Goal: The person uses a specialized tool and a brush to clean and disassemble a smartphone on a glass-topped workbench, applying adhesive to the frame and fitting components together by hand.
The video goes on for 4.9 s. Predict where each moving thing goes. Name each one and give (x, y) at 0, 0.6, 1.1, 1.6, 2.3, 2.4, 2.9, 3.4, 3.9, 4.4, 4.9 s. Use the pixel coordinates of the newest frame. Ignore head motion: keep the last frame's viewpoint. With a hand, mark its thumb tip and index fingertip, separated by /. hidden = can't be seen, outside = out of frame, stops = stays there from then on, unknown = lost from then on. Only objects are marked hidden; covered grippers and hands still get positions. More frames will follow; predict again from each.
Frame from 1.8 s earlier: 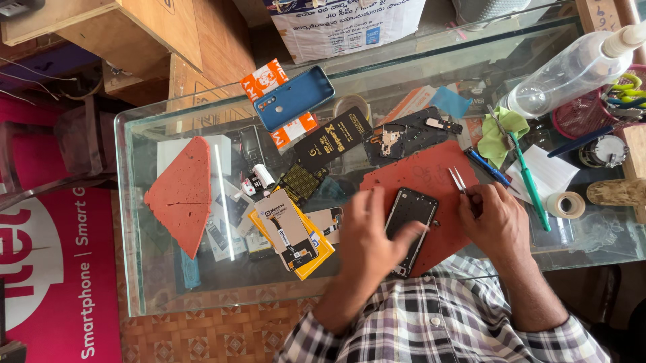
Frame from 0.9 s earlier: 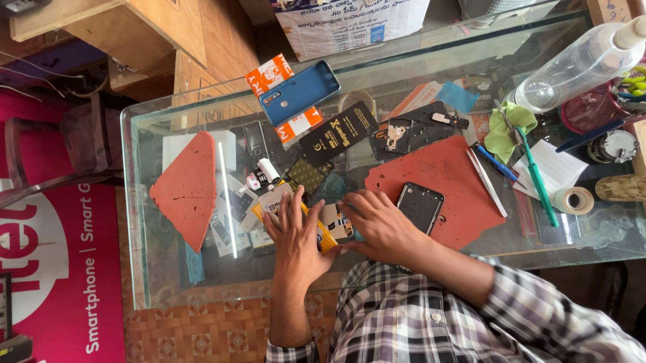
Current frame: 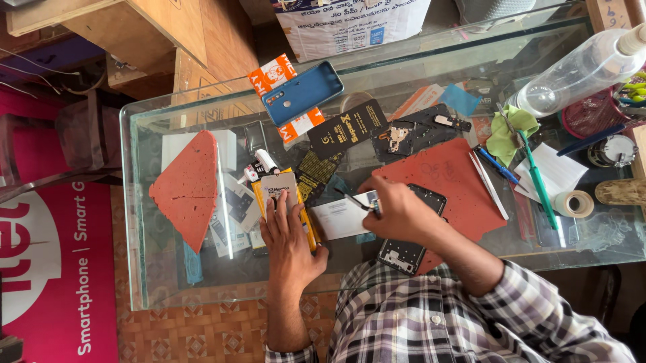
black phone screen with silver back: (348, 215) (417, 219) (433, 223) (431, 220) (430, 245) (434, 245) (436, 256) (440, 264) (441, 264) (399, 219) (335, 182)
left hand: (318, 247)/(295, 203) (366, 212)/(369, 208) (378, 216)/(378, 222) (374, 211)/(370, 212) (439, 238)/(430, 196) (443, 242)/(435, 198) (446, 251)/(443, 208) (454, 261)/(456, 214) (454, 262)/(458, 217) (399, 211)/(397, 181) (349, 171)/(338, 150)
right hand: (370, 216)/(364, 189) (451, 227)/(454, 201) (469, 228)/(470, 201) (467, 228)/(471, 203) (452, 232)/(442, 227) (470, 235)/(459, 232) (464, 244)/(464, 255) (470, 252)/(472, 262) (472, 254)/(475, 263) (489, 237)/(480, 248) (481, 231)/(473, 229)

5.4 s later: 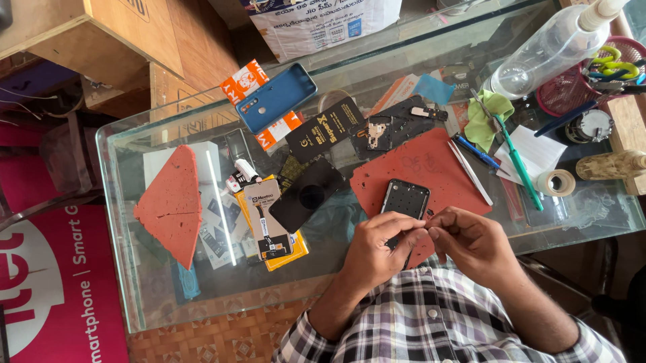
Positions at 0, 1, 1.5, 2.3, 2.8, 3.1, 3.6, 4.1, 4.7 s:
black and white glue tube: (240, 175) (240, 175) (240, 175) (240, 175) (240, 175) (240, 175) (235, 173) (402, 233) (412, 239)
metal tweezers: (470, 172) (470, 172) (470, 172) (470, 172) (462, 170) (454, 172) stops
left hand: (426, 234)/(423, 223) (403, 239)/(400, 240) (423, 221)/(378, 182) (423, 231)/(367, 186) (418, 231)/(377, 186) (395, 212)/(361, 184) (233, 182)/(224, 171) (389, 233)/(391, 235) (406, 222)/(406, 238)
right hand: (435, 232)/(429, 232) (463, 236)/(469, 234) (457, 193)/(458, 183) (485, 178)/(494, 177) (464, 182)/(471, 173) (466, 183)/(466, 174) (493, 179)/(490, 177) (421, 255)/(422, 219) (426, 247)/(410, 213)

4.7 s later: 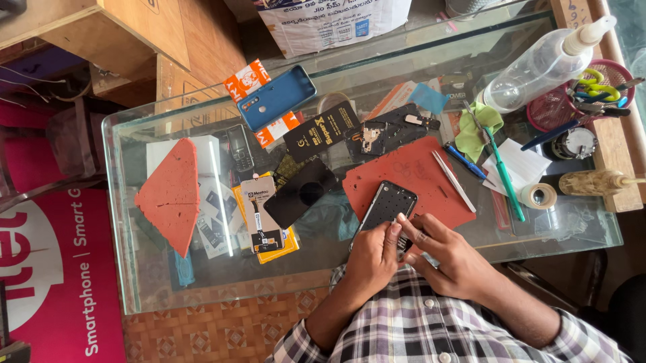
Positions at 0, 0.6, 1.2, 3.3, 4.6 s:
black phone frame: (386, 214) (386, 214) (386, 214) hidden (457, 262)
black and white glue tube: (404, 242) (411, 244) (424, 229) (447, 206) (471, 274)
left hand: (399, 225)/(399, 240) (408, 233)/(410, 244) (412, 239)/(399, 248) unknown
right hand: (418, 250)/(404, 216) (412, 249)/(406, 230) (430, 230)/(414, 225) (443, 214)/(440, 191) (459, 265)/(465, 235)

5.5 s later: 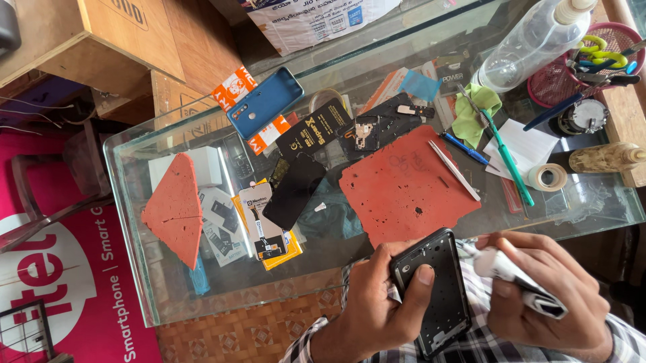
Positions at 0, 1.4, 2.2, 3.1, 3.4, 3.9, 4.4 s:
black phone frame: (431, 291) (433, 296) (339, 239) (378, 246) (378, 259) (361, 258) (413, 280)
black and white glue tube: (517, 282) (489, 282) (481, 166) (478, 167) (482, 177) stops
left hand: (428, 271)/(424, 247) (429, 276)/(424, 249) (316, 210)/(316, 199) (364, 217)/(342, 194) (368, 225)/(344, 199) (343, 226)/(335, 212) (423, 260)/(415, 239)
right hand: (503, 263)/(503, 231) (484, 265)/(483, 237) (480, 171)/(488, 153) (446, 188)/(450, 183) (535, 166)/(539, 166) (486, 211)/(496, 210) (452, 251)/(460, 245)

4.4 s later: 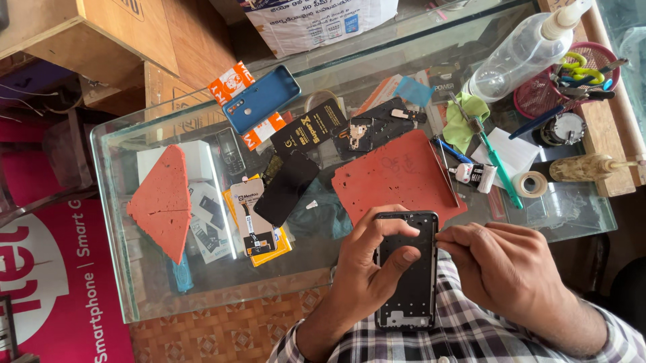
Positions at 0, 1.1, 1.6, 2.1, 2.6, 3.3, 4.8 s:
black phone frame: (407, 269) (412, 278) (415, 280) (413, 279) (407, 278) (412, 280) (413, 281)
left hand: (417, 250)/(410, 231) (418, 257)/(411, 242) (417, 256)/(412, 245) (407, 249)/(391, 210) (401, 246)/(397, 215) (413, 246)/(414, 222) (418, 243)/(418, 228)
right hand: (444, 244)/(452, 237) (442, 253)/(452, 242) (438, 256)/(450, 242) (471, 227)/(477, 227) (470, 229)/(483, 217) (436, 236)/(445, 225) (438, 237)/(449, 229)

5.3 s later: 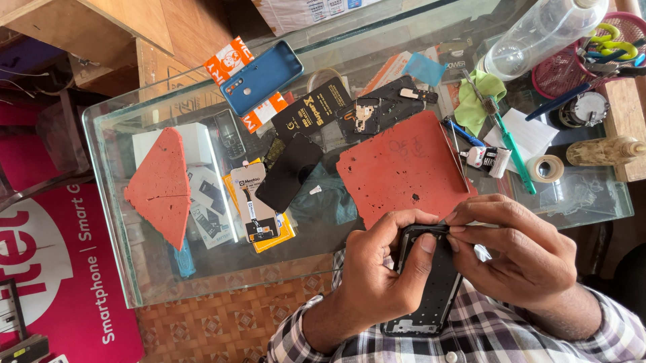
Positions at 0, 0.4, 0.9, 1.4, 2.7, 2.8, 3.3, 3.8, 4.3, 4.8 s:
black phone frame: (424, 279) (424, 279) (429, 281) (429, 277) (436, 279) stops
right hand: (451, 233)/(464, 225) (452, 233)/(466, 226) (456, 242)/(472, 220) (459, 240)/(460, 219) (461, 241)/(469, 234) (459, 242)/(467, 234) (463, 240)/(469, 234) (548, 230)/(471, 233) (460, 240)/(468, 230) (481, 251)/(469, 230)

